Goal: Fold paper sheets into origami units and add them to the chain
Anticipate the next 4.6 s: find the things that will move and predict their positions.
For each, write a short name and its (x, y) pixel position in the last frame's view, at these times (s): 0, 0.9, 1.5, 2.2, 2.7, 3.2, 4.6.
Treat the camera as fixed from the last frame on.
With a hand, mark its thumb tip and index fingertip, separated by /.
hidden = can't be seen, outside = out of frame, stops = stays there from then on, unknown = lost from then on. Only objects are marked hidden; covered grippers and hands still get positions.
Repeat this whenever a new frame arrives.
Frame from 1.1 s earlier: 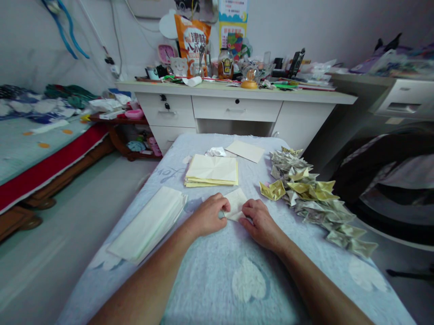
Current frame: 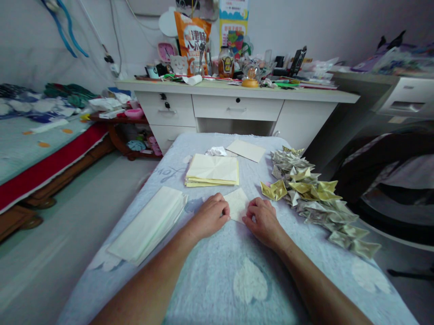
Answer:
right hand: (245, 217)/(248, 223) (245, 217)/(248, 222) (245, 216)/(248, 221) (246, 216)/(248, 220) (246, 216)/(244, 214) (235, 213)/(245, 207) (253, 225)/(244, 195)

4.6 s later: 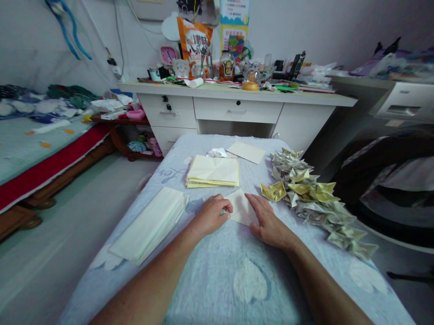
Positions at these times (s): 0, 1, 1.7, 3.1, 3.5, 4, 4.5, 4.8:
cream folded origami paper sheet: (239, 207) (239, 207) (237, 200) (244, 213) (246, 220) (243, 215) stops
left hand: (228, 215)/(231, 214) (230, 217)/(233, 195) (226, 198)/(222, 182) (239, 229)/(243, 231) (241, 239)/(246, 238) (246, 231)/(242, 234) (243, 226)/(238, 229) (240, 223)/(236, 229)
right hand: (253, 226)/(244, 196) (249, 210)/(245, 193) (253, 200)/(253, 190) (249, 207)/(250, 189) (251, 210)/(246, 201) (247, 218)/(246, 222) stops

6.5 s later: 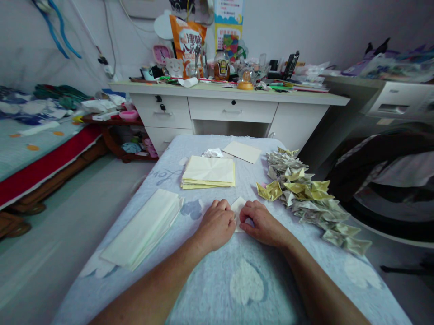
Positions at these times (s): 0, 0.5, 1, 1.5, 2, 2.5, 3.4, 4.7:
left hand: (233, 221)/(231, 228) (233, 221)/(232, 227) (232, 222)/(235, 224) (233, 232)/(234, 223) (226, 234)/(231, 221) (229, 230)/(230, 221) (228, 234)/(232, 215) (235, 224)/(232, 185)
right hand: (243, 225)/(243, 225) (243, 225)/(243, 224) (243, 224)/(241, 223) (236, 225)/(241, 219) (236, 232)/(243, 214) (247, 217)/(248, 217) (248, 231)/(239, 208) (238, 215)/(240, 215)

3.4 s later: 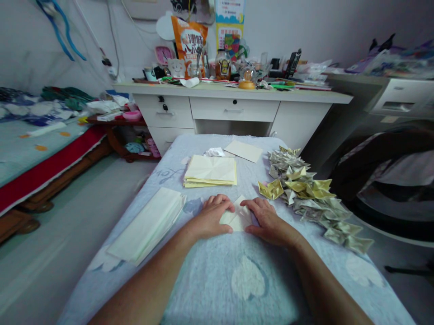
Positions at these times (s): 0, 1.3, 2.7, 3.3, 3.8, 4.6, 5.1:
cream folded origami paper sheet: (238, 216) (236, 213) (233, 207) (235, 205) (238, 214) stops
left hand: (230, 232)/(234, 213) (237, 222)/(234, 184) (238, 205)/(234, 194) (231, 200)/(222, 183) (225, 213)/(234, 207) (233, 232)/(238, 211) (230, 222)/(237, 211)
right hand: (249, 229)/(241, 207) (240, 213)/(241, 213) (244, 200)/(249, 210) (243, 203)/(248, 191) (245, 207)/(244, 207) (243, 225)/(236, 210) (236, 232)/(234, 210)

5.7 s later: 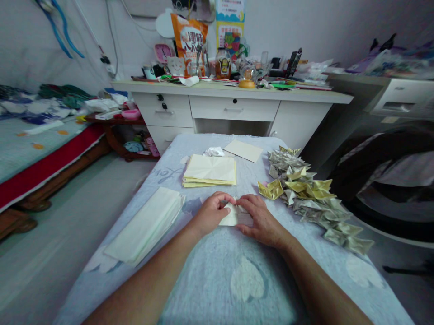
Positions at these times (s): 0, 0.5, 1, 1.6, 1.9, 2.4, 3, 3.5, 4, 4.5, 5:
left hand: (229, 211)/(235, 204) (224, 213)/(233, 208) (221, 212)/(231, 206) (221, 210)/(230, 204) (233, 216)/(233, 208) (233, 226)/(235, 212) (231, 224)/(237, 212) (229, 220)/(237, 211) (232, 224)/(238, 211) (228, 220)/(238, 211) (230, 220)/(240, 209)

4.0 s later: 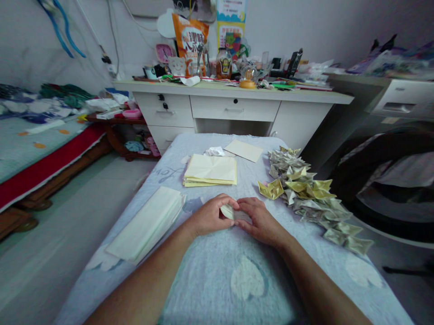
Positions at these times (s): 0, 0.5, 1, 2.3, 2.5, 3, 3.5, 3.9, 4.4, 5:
left hand: (233, 223)/(239, 211) (229, 220)/(239, 210) (231, 219)/(240, 209) (226, 216)/(236, 211) (227, 218)/(233, 214) (226, 220)/(230, 219) (222, 219)/(225, 221) (229, 218)/(231, 220) (230, 216)/(230, 219) (229, 213)/(224, 215)
right hand: (234, 223)/(231, 209) (235, 221)/(231, 209) (234, 221)/(231, 209) (235, 219)/(233, 213) (236, 223)/(232, 211) (236, 223)/(232, 214) (246, 221)/(236, 215) (243, 216)/(239, 218) (244, 214)/(242, 214) (245, 211)/(246, 213)

